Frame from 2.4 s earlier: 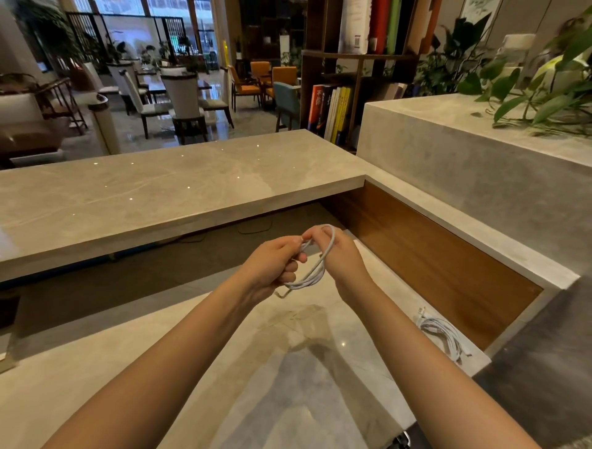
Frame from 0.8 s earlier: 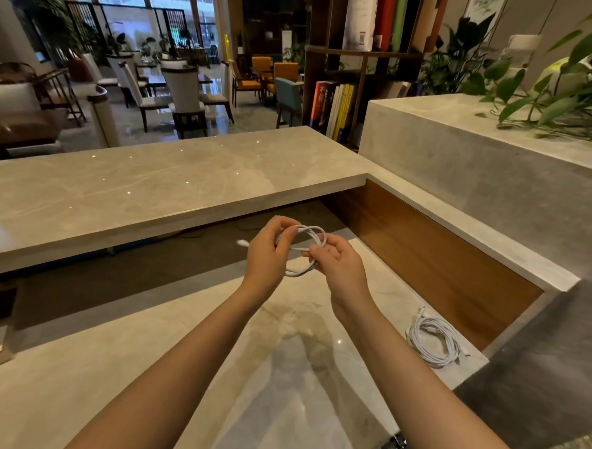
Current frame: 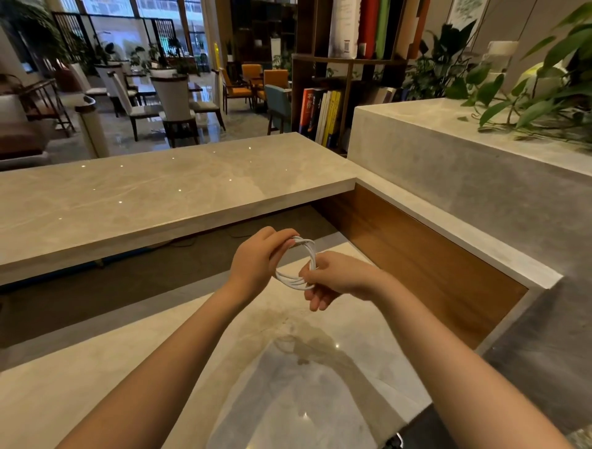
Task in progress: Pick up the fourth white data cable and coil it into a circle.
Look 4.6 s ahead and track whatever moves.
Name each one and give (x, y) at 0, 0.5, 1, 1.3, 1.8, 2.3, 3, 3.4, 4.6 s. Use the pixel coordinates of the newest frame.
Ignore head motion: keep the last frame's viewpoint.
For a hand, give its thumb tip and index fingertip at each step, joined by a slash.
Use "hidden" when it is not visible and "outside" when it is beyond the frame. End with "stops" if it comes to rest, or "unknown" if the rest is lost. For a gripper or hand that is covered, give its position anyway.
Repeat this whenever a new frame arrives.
white data cable: (295, 263) (282, 241) (291, 248) (295, 251) (303, 264) (298, 263) (305, 272) (319, 287) (427, 347)
left hand: (296, 238)/(297, 235) (263, 218)/(274, 226) (270, 233)/(281, 235) (275, 235)/(277, 249) (296, 250)/(309, 259) (298, 252)/(292, 256) (300, 246)/(311, 259) (310, 265)/(324, 268) (415, 321)/(406, 308)
right hand: (305, 276)/(301, 285) (296, 267)/(291, 280) (299, 254)/(298, 261) (307, 257)/(307, 259) (317, 265)/(310, 270) (307, 263)/(299, 262) (317, 257)/(304, 268) (328, 271)/(320, 280) (453, 344)/(450, 338)

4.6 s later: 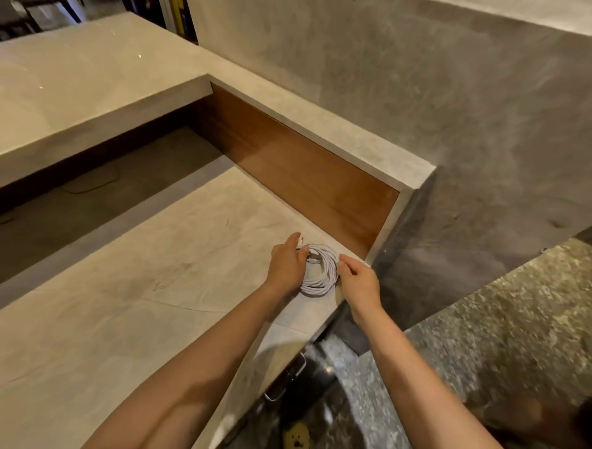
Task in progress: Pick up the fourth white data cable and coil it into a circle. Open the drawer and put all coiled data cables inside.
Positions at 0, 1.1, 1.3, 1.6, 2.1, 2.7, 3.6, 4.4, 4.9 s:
bundle of coiled white cables: (316, 270) (247, 367) (207, 409) (196, 419) (205, 419) (208, 425) outside outside outside
wooden drawer with metal handle: (285, 368) (285, 368) (285, 368) (285, 368) (281, 362) (298, 380) (325, 423) (318, 420) (308, 399)
left hand: (304, 246)/(297, 232) (232, 329)/(234, 311) (194, 371)/(196, 351) (181, 384)/(184, 372) (186, 385)/(184, 375) (184, 389)/(178, 371) (274, 432)/(273, 419) outside outside/(307, 440)
right hand: (339, 262)/(340, 254) (264, 346)/(281, 317) (227, 381)/(245, 349) (277, 372)/(277, 359) (285, 380)/(283, 370) (324, 420)/(319, 411) outside outside/(339, 442) (348, 435)/(341, 422)

